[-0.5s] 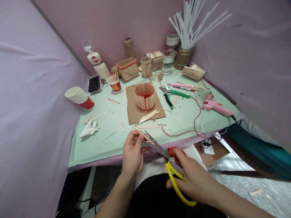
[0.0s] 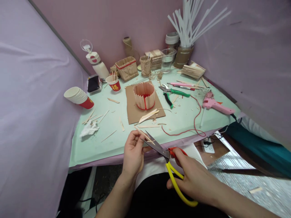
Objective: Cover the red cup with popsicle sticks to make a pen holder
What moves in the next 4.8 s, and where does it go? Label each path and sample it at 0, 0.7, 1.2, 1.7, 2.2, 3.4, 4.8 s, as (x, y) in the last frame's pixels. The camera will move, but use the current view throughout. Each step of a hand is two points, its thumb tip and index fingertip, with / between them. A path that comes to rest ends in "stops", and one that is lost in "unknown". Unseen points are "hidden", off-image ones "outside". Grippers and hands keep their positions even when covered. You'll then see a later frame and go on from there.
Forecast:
scissors with yellow and red handles: (169, 160) (171, 162) (171, 158) (171, 158) (172, 160) (174, 162) (179, 133)
trimmed wooden popsicle stick: (144, 134) (145, 136) (145, 134) (147, 136) (148, 137) (150, 138) (156, 137)
left hand: (144, 133)/(143, 137) (146, 135)/(145, 138) (146, 133)/(145, 137) (148, 136)/(146, 140) (150, 136)/(147, 139) (154, 138)/(150, 139) (154, 132)/(153, 136)
right hand: (167, 183)/(171, 159) (169, 174)/(173, 163) (170, 179)/(172, 155) (171, 180)/(171, 155) (168, 177)/(174, 161) (172, 172)/(176, 160) (166, 142)/(172, 140)

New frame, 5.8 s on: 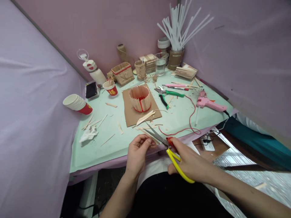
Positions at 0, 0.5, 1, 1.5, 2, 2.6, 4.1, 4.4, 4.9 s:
scissors with yellow and red handles: (169, 148) (172, 156) (174, 159) (174, 161) (173, 160) (175, 163) (178, 147) (177, 143) (179, 136)
trimmed wooden popsicle stick: (151, 137) (148, 139) (150, 140) (151, 142) (150, 141) (151, 144) (156, 144) (155, 144) (158, 142)
left hand: (151, 138)/(150, 139) (152, 142)/(151, 144) (155, 144)/(153, 144) (158, 144)/(155, 144) (155, 144)/(152, 145) (157, 146)/(155, 146) (155, 140)/(153, 143) (154, 140)/(153, 144) (161, 144)/(158, 140)
right hand: (168, 167)/(168, 148) (170, 178)/(172, 151) (169, 179)/(175, 157) (170, 172)/(177, 160) (169, 175)/(176, 160) (174, 170)/(176, 163) (173, 155)/(180, 155) (169, 150)/(176, 152) (165, 146)/(171, 142)

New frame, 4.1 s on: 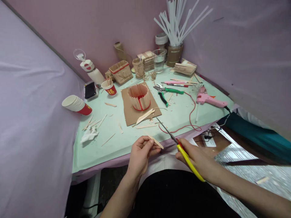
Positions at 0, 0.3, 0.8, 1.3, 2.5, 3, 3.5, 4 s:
scissors with yellow and red handles: (178, 145) (177, 140) (179, 133) (179, 133) (168, 114) stops
trimmed wooden popsicle stick: (156, 142) (155, 142) (158, 140) (159, 140) (146, 142) (139, 123) (137, 106) (137, 105)
left hand: (155, 139)/(153, 142) (154, 139)/(153, 142) (161, 142)/(158, 139) (154, 135)/(155, 136) (151, 134)/(150, 139) (137, 132)/(143, 134) (133, 132)/(138, 134) (133, 131)/(137, 135)
right hand: (173, 153)/(180, 152) (170, 148)/(176, 149) (165, 144)/(171, 140) (164, 144)/(170, 141) (145, 127)/(147, 131) (139, 118)/(144, 120) (139, 101)/(142, 103) (139, 102)/(142, 103)

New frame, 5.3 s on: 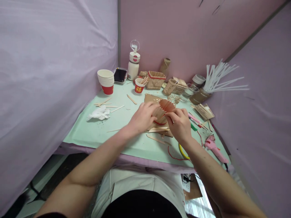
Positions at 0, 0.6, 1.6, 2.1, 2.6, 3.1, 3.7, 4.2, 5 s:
scissors with yellow and red handles: (185, 150) (185, 150) (185, 150) (185, 150) (185, 150) (185, 150) (185, 150) (185, 150) (200, 141)
trimmed wooden popsicle stick: (164, 117) (163, 116) (164, 116) (164, 116) (164, 116) (163, 117) (177, 131) (179, 159) (163, 137)
red string: (180, 159) (180, 159) (180, 159) (180, 159) (180, 159) (180, 159) (180, 159) (180, 159) (194, 160)
left hand: (155, 118)/(160, 108) (161, 114)/(164, 115) (160, 115)/(163, 115) (157, 113)/(165, 113) (157, 114)/(165, 113) (157, 114)/(166, 113) (172, 137)/(171, 135) (178, 158)/(182, 165) (169, 142)/(165, 142)
right hand: (167, 115)/(165, 116) (166, 113)/(165, 113) (167, 112)/(168, 115) (167, 113)/(168, 115) (167, 113)/(167, 114) (166, 115)/(165, 115) (191, 134)/(189, 137) (190, 147)/(187, 151) (193, 150)/(195, 149)

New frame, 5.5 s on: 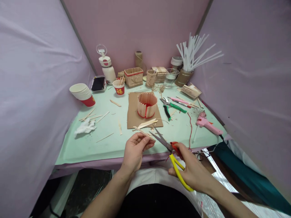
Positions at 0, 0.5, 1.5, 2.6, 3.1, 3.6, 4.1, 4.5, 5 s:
scissors with yellow and red handles: (172, 153) (168, 158) (169, 159) (173, 168) (174, 169) (174, 168) (174, 171) (175, 172) (176, 166)
trimmed wooden popsicle stick: (144, 133) (143, 134) (144, 136) (150, 140) (150, 141) (151, 142) (152, 145) (152, 145) (152, 142)
left hand: (150, 136)/(148, 138) (150, 138)/(148, 140) (151, 138)/(148, 140) (157, 144)/(153, 144) (156, 146)/(152, 146) (158, 147)/(154, 147) (161, 151)/(155, 152) (164, 153)/(158, 152) (161, 148)/(157, 150)
right hand: (170, 168)/(172, 147) (165, 175)/(169, 155) (165, 181)/(169, 155) (169, 177)/(177, 170) (169, 179)/(176, 167) (170, 177)/(177, 167) (169, 182)/(177, 171) (171, 179)/(178, 173) (172, 179)/(178, 166)

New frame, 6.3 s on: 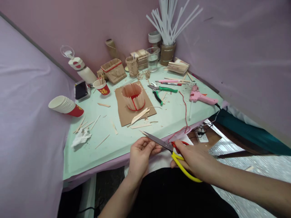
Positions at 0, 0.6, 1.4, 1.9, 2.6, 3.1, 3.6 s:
left hand: (157, 141)/(155, 143) (153, 141)/(152, 143) (156, 142)/(154, 144) (156, 142)/(153, 144) (159, 141)/(157, 141) (151, 137)/(149, 138) (156, 140)/(156, 143)
right hand: (172, 159)/(177, 152) (170, 162)/(174, 149) (173, 177)/(179, 153) (170, 171)/(179, 154) (173, 160)/(180, 151) (173, 158)/(180, 150) (172, 162)/(180, 154)

